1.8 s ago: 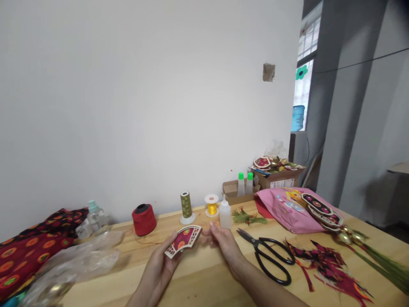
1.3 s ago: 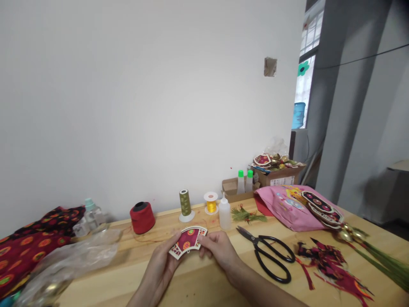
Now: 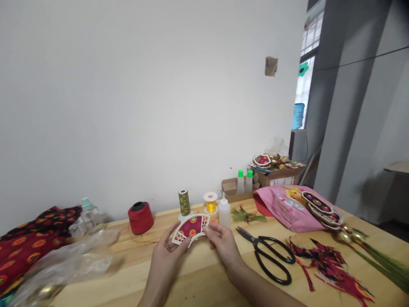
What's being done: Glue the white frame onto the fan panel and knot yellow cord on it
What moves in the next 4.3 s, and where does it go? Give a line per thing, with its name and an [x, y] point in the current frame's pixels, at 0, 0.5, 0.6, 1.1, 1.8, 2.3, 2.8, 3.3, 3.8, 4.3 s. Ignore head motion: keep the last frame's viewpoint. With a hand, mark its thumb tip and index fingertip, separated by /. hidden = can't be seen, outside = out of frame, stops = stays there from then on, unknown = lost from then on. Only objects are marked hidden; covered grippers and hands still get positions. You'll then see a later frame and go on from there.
fan-shaped red fabric panel with white frame: [191, 229] [195, 227] [195, 227] [198, 222] [193, 224] [192, 226] [194, 228] [195, 230] [194, 238] [194, 233]
left hand: [193, 237]/[181, 221] [180, 230]/[185, 227] [175, 229]/[183, 228] [182, 234]/[176, 223] [190, 237]/[187, 225] [189, 238]/[189, 230] [191, 239]/[189, 228] [181, 232]/[184, 228] [186, 234]/[190, 237] unknown
right hand: [204, 227]/[202, 227] [207, 226]/[203, 230] [207, 225]/[203, 227] [210, 223]/[205, 224] [202, 233]/[198, 228] [206, 229]/[200, 227] [212, 221]/[203, 224] [214, 219]/[205, 226] [205, 227]/[200, 234] [214, 219]/[205, 229]

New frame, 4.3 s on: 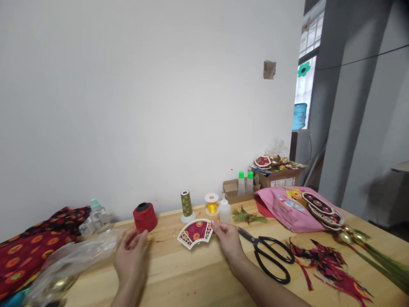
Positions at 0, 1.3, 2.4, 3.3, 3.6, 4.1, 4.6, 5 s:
fan-shaped red fabric panel with white frame: [196, 232] [196, 231] [194, 229] [194, 229] [195, 230] [197, 234] [198, 241] [199, 246]
right hand: [215, 219]/[205, 228] [211, 222]/[213, 239] [202, 235]/[201, 235] [211, 219]/[206, 230] [211, 219]/[205, 227] [210, 222]/[205, 228] [206, 227]/[203, 228] [202, 231]/[200, 232]

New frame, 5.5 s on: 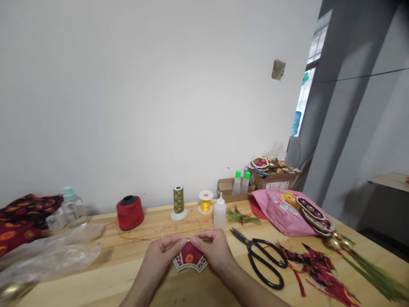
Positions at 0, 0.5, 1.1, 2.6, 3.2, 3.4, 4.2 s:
fan-shaped red fabric panel with white frame: [190, 256] [189, 258] [192, 246] [180, 238] [180, 237] [183, 232] [188, 227]
left hand: [188, 240]/[193, 238] [189, 242]/[193, 238] [181, 239]/[186, 234] [171, 232]/[176, 224] [169, 230]/[177, 223] [168, 228]/[179, 223] [182, 237]/[189, 233]
right hand: [190, 239]/[189, 239] [189, 240]/[189, 242] [195, 235]/[194, 233] [199, 230]/[192, 232] [193, 241]/[190, 244] [195, 236]/[193, 241] [195, 237]/[194, 234]

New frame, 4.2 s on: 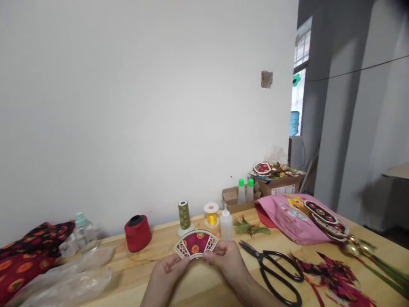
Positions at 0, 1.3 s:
right hand: [203, 255]/[202, 251] [198, 263]/[202, 243]

